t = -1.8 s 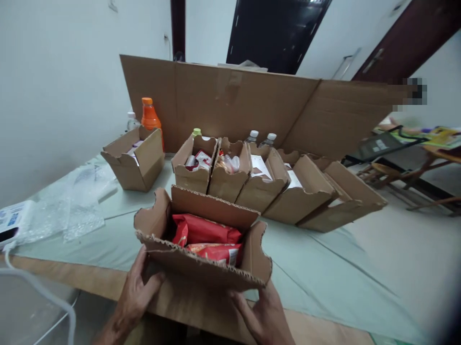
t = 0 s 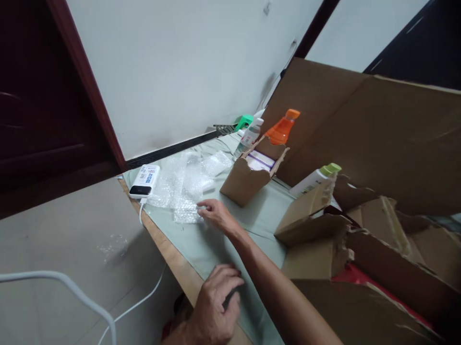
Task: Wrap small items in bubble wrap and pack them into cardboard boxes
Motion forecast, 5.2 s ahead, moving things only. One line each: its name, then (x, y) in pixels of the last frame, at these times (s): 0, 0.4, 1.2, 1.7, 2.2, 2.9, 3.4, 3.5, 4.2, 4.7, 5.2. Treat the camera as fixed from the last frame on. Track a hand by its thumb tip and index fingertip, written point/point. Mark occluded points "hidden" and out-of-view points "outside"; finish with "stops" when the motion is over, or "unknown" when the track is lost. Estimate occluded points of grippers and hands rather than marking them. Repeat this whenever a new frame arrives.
long bubble wrap strip: (189, 190) (224, 220) outside outside outside outside outside outside (259, 297) (249, 287) (247, 298)
left hand: (233, 293)/(248, 285) (226, 288)/(216, 248) outside/(258, 320) outside/(257, 330) outside outside/(265, 336) (247, 297)/(239, 282) (244, 268)/(242, 251) outside/(236, 302) (233, 316)/(238, 280) (232, 323)/(236, 304)
right hand: (203, 209)/(199, 206) (256, 242)/(258, 238) outside outside outside outside outside outside outside outside/(256, 344) outside/(279, 337)

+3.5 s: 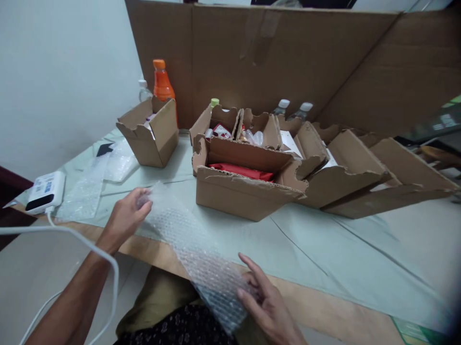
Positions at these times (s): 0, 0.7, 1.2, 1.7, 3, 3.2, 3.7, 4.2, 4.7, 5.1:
cardboard box with red snack packets: (243, 180) (243, 180) (243, 180) (243, 180) (243, 180) (243, 180) (243, 180) (243, 180) (244, 193) (241, 195)
long bubble wrap strip: (198, 254) (173, 212) (174, 213) (172, 219) (177, 233) (174, 228) (191, 250) (325, 168) (211, 179) (210, 176)
left hand: (153, 200)/(154, 192) (154, 248)/(157, 224) (159, 234)/(156, 211) (157, 237)/(162, 226) (163, 229)/(165, 217) (158, 228)/(156, 217) (185, 250)/(185, 242) (213, 184)/(213, 166) (205, 196)/(211, 191) (205, 196)/(205, 181)
right hand: (240, 285)/(236, 256) (196, 236)/(189, 225) (188, 245)/(176, 238) (189, 231)/(182, 224) (185, 244)/(181, 227) (185, 239)/(178, 227) (205, 270)/(208, 235) (353, 177)/(355, 159) (213, 172)/(213, 174) (227, 172)/(209, 167)

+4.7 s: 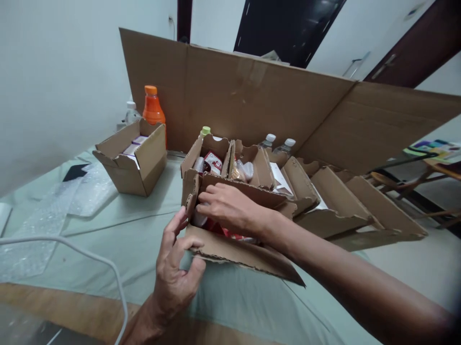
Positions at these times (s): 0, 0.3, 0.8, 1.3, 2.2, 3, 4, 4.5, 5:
cardboard box with red snack packets: (238, 240) (234, 243) (233, 225) (181, 266) (167, 236) (154, 218) (167, 173) (166, 166) (166, 166)
long bubble wrap strip: (200, 217) (200, 217) (202, 212) (136, 264) (140, 210) (160, 185) (175, 152) stops
left hand: (194, 249)/(202, 245) (194, 249)/(195, 233) (199, 239)/(186, 210) (148, 303)/(138, 278) (136, 262)/(126, 233) (130, 234)/(142, 226) (157, 206)/(143, 186) (162, 218)/(155, 194) (113, 258)/(119, 245)
right hand: (203, 215)/(203, 215) (220, 218)/(199, 211) (284, 266)/(288, 240) (240, 323)/(245, 281) (206, 281)/(214, 244) (181, 264)/(178, 242) (182, 239)/(177, 234) (182, 238)/(176, 235) (125, 171)/(124, 151)

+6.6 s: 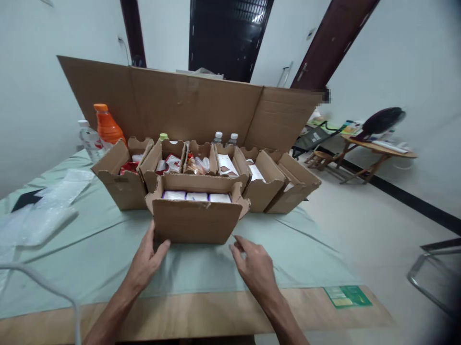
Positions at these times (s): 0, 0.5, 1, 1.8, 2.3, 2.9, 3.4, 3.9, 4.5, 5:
shorter bubble wrap sheet: (9, 244) (9, 244) (9, 244) (117, 281) (194, 271) (189, 276) (189, 274) (197, 275) (210, 179) (202, 195)
left hand: (167, 238)/(160, 218) (161, 281)/(166, 260) (161, 278)/(161, 250) unknown

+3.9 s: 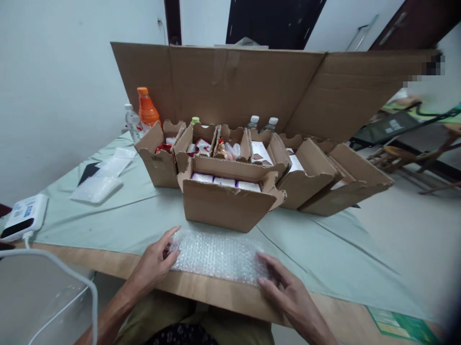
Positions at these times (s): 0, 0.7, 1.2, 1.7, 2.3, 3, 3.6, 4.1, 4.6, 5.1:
cardboard box with white and purple packs: (227, 196) (227, 196) (227, 196) (227, 196) (225, 208) (206, 224) (202, 215) (81, 213) (111, 178) (133, 152)
shorter bubble wrap sheet: (218, 255) (241, 165) (229, 181) (230, 186) (224, 203) (209, 214) (205, 205) (86, 202) (116, 169) (139, 143)
left hand: (176, 247)/(180, 230) (182, 177)/(186, 169) (207, 178)/(194, 188) (204, 185)/(207, 178) (190, 217)/(180, 195) (175, 249)/(155, 213) (167, 250)/(148, 197) (85, 245)/(68, 232) unknown
right hand: (258, 269)/(254, 252) (295, 191)/(285, 180) (268, 193)/(263, 199) unknown

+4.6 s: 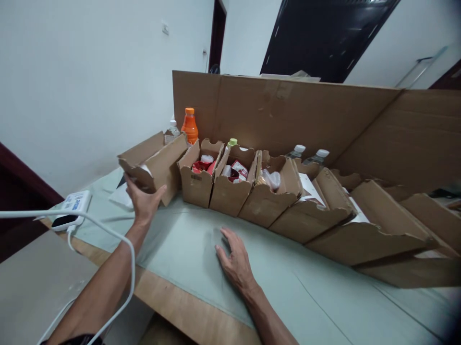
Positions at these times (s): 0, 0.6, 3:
cardboard box with white and purple packs: (150, 190) (171, 167) hidden
shorter bubble wrap sheet: (151, 178) (176, 156) hidden
right hand: (219, 246)/(218, 230) (220, 245)/(217, 235) outside

